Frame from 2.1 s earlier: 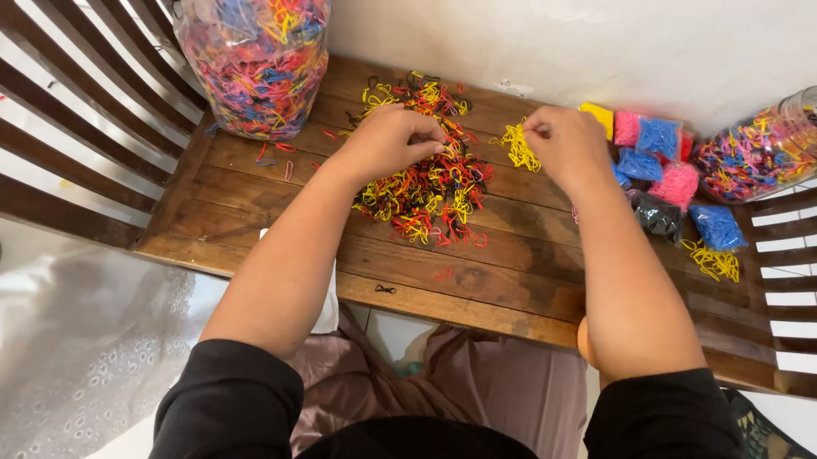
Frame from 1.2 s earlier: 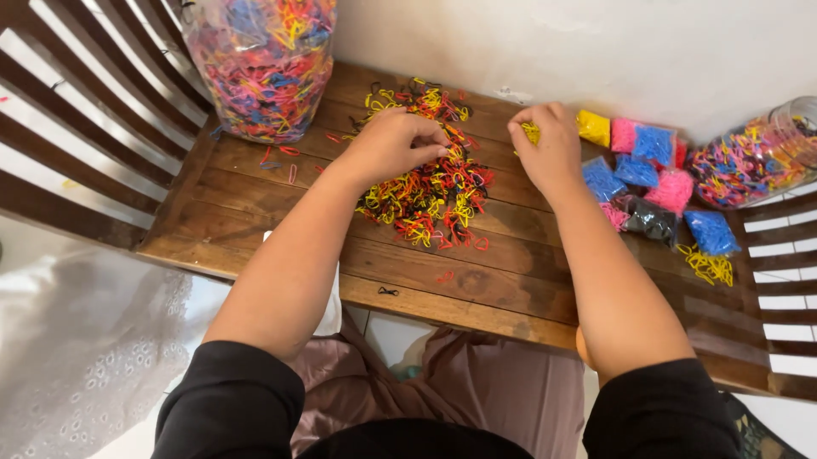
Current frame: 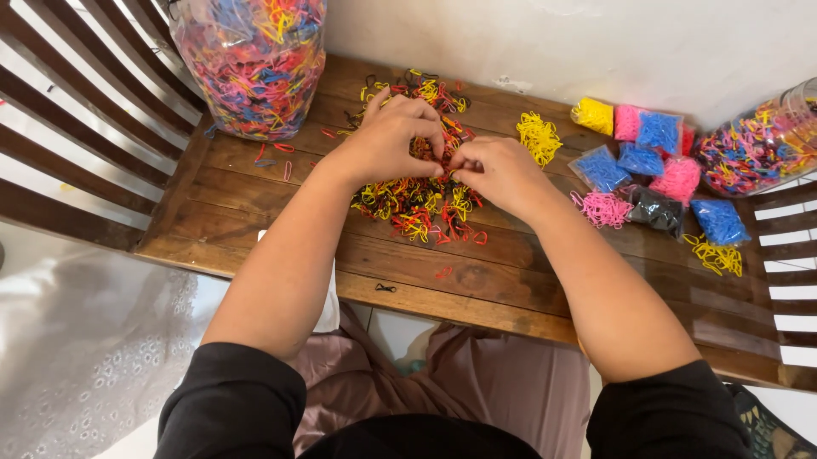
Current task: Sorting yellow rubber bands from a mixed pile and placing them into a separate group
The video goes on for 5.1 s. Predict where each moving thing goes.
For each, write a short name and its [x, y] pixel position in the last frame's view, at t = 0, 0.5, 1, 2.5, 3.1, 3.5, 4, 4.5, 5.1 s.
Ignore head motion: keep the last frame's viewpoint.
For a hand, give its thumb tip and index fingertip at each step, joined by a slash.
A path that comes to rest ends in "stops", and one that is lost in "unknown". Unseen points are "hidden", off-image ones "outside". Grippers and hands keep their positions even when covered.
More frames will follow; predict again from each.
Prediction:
yellow rubber band: hidden hidden hidden hidden hidden [455, 199] [456, 155] [450, 143] [450, 141]
left hand: [441, 174]/[438, 159] [435, 165]/[431, 157] [448, 181]/[447, 161] [437, 128]/[432, 133] [425, 125]/[432, 126] [435, 138]/[443, 137] [458, 175]/[453, 157] [449, 151]/[446, 140] [449, 149]/[448, 143]
right hand: [455, 177]/[453, 170] [459, 170]/[456, 161] [451, 160]/[448, 152] [543, 123]/[539, 126] [475, 194]/[471, 192] [459, 192]/[458, 190] [457, 159]/[456, 148] [459, 159]/[452, 142] [453, 157]/[447, 145]

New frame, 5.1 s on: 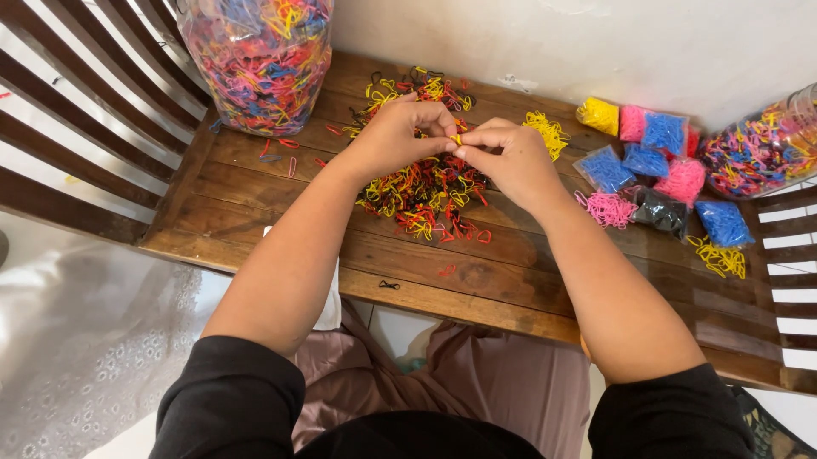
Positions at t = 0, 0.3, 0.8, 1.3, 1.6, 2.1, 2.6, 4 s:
yellow rubber band: [456, 139] [458, 137] [460, 136] [555, 126] hidden hidden hidden hidden
yellow rubber band: hidden hidden hidden hidden hidden [458, 197] [462, 186] [456, 148]
left hand: [455, 146]/[454, 140] [453, 144]/[454, 141] [454, 144]/[453, 137] [447, 129]/[454, 123] [443, 125]/[450, 121] [435, 148]/[433, 141] [437, 158]/[436, 148] [446, 165]/[453, 151]
right hand: [458, 155]/[453, 143] [460, 151]/[455, 144] [463, 148]/[463, 144] [562, 128]/[560, 128] [567, 130]/[560, 126] [465, 197]/[465, 192] [464, 179]/[469, 176] [458, 158]/[456, 148]

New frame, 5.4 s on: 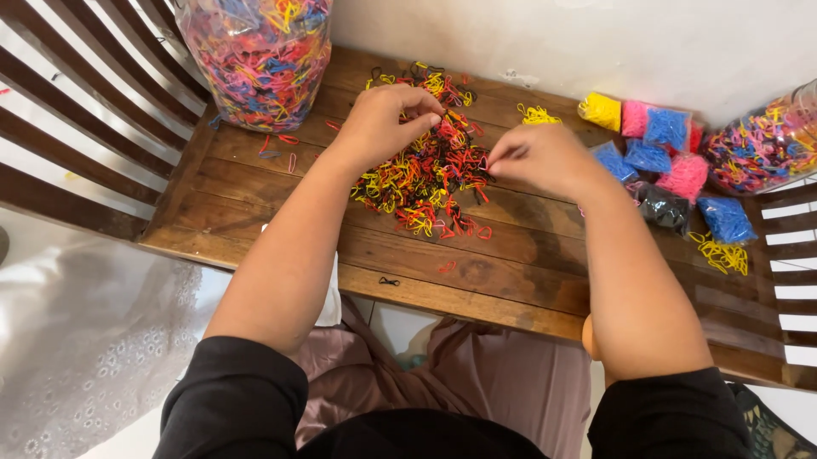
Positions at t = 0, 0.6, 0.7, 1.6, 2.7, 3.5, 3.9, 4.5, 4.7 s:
left hand: [437, 119]/[440, 117] [435, 114]/[429, 122] [427, 108]/[426, 114] [417, 146]/[422, 130] [428, 116]/[430, 111] [427, 115]/[434, 110] [418, 115]/[423, 103] [390, 63]/[398, 52] [393, 55]/[402, 53]
right hand: [493, 171]/[489, 168] [414, 231]/[406, 219] [405, 226]/[405, 221] [440, 173]/[431, 159] [475, 138]/[466, 134] [476, 136]/[467, 130] [473, 133]/[465, 124] [472, 104]/[459, 96] [466, 108]/[460, 108]

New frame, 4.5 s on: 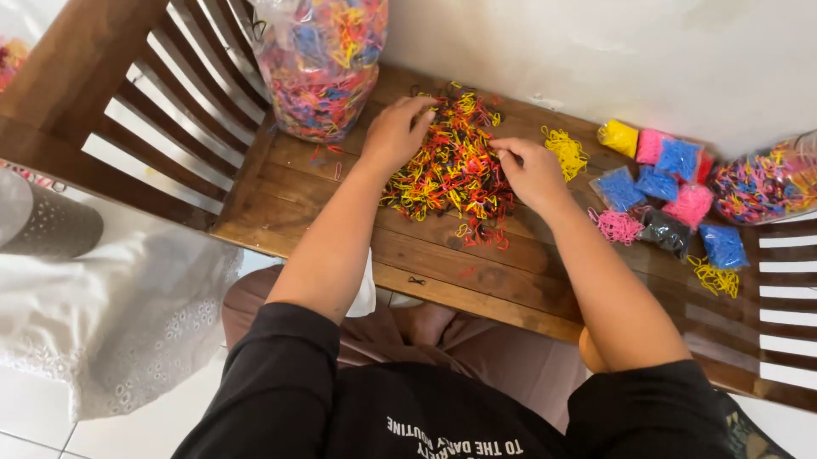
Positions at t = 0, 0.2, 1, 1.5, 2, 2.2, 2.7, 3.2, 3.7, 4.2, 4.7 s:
small bunch of yellow rubber bands: hidden hidden [492, 113] [477, 153] [479, 147] [481, 149] [483, 149] [483, 152] [473, 155] stops
left hand: [430, 115]/[436, 104] [433, 108]/[439, 104] [441, 113]/[449, 108] [458, 151]/[464, 140] [455, 151]/[455, 145] [451, 149]/[455, 142] [462, 164]/[461, 161] [447, 144]/[455, 146] [458, 154]/[460, 153] [467, 152]/[464, 153] [469, 154]/[463, 155]
right hand: [502, 155]/[490, 145] [496, 155]/[490, 153] [492, 119]/[490, 114] [477, 159]/[474, 151] [477, 155]/[470, 149] [480, 155]/[475, 148] [486, 156]/[482, 148] [494, 159]/[480, 153] [478, 162]/[477, 157] [472, 161]/[472, 156] [470, 164]/[467, 159]

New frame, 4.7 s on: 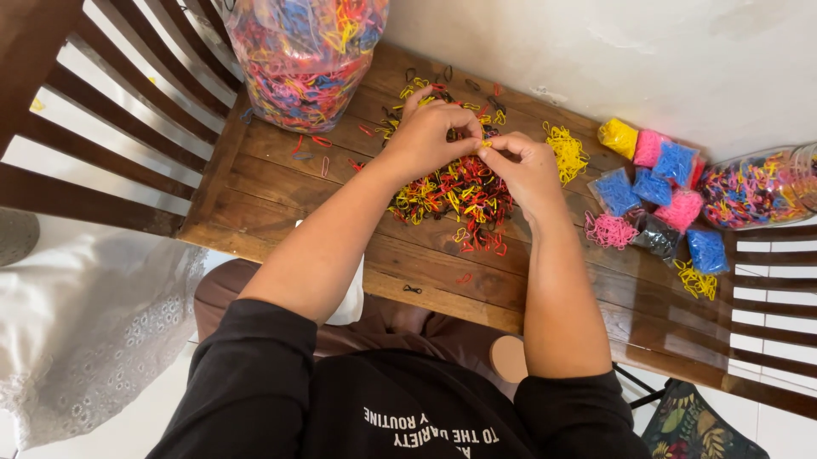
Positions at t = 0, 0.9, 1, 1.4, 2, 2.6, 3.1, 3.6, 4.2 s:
small bunch of yellow rubber bands: [485, 143] [517, 135] [554, 133] hidden hidden hidden hidden hidden hidden
small bunch of yellow rubber bands: hidden hidden hidden hidden [491, 143] [473, 144] [479, 140] [478, 141] [537, 132]
left hand: [481, 143]/[475, 144] [483, 143]/[497, 139] [470, 126]/[485, 120] [429, 111]/[449, 112] [462, 143]/[471, 136] [464, 143]/[464, 138] [464, 142]/[463, 137] [472, 137]/[471, 135] [468, 135]/[470, 133]
right hand: [480, 153]/[478, 147] [511, 142]/[510, 138] [553, 136]/[555, 135] [571, 139]/[572, 133] [496, 149]/[494, 146] [473, 153]/[479, 127] [482, 144]/[478, 133] [481, 143]/[480, 133] [543, 138]/[542, 129]

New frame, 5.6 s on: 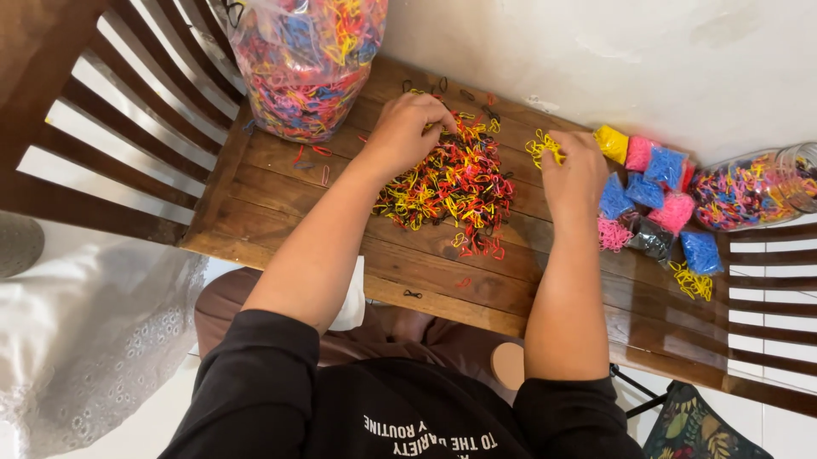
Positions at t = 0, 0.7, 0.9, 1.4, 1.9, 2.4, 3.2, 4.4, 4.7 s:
yellow rubber band: hidden hidden hidden hidden [473, 176] [471, 158] [482, 149] hidden hidden
left hand: [439, 127]/[450, 133] [434, 107]/[450, 109] [434, 106]/[448, 106] [448, 142]/[450, 140] [464, 178]/[464, 169] [460, 161]/[458, 157] [450, 162]/[448, 155] [438, 149]/[434, 142] [449, 143]/[445, 136]
right hand: [548, 151]/[552, 135] [444, 171]/[445, 162] [464, 160]/[463, 139] [489, 155]/[484, 145] [486, 175]/[482, 169] [482, 166]/[481, 152] [491, 152]/[480, 143] [547, 146]/[548, 137] [499, 144]/[494, 137]

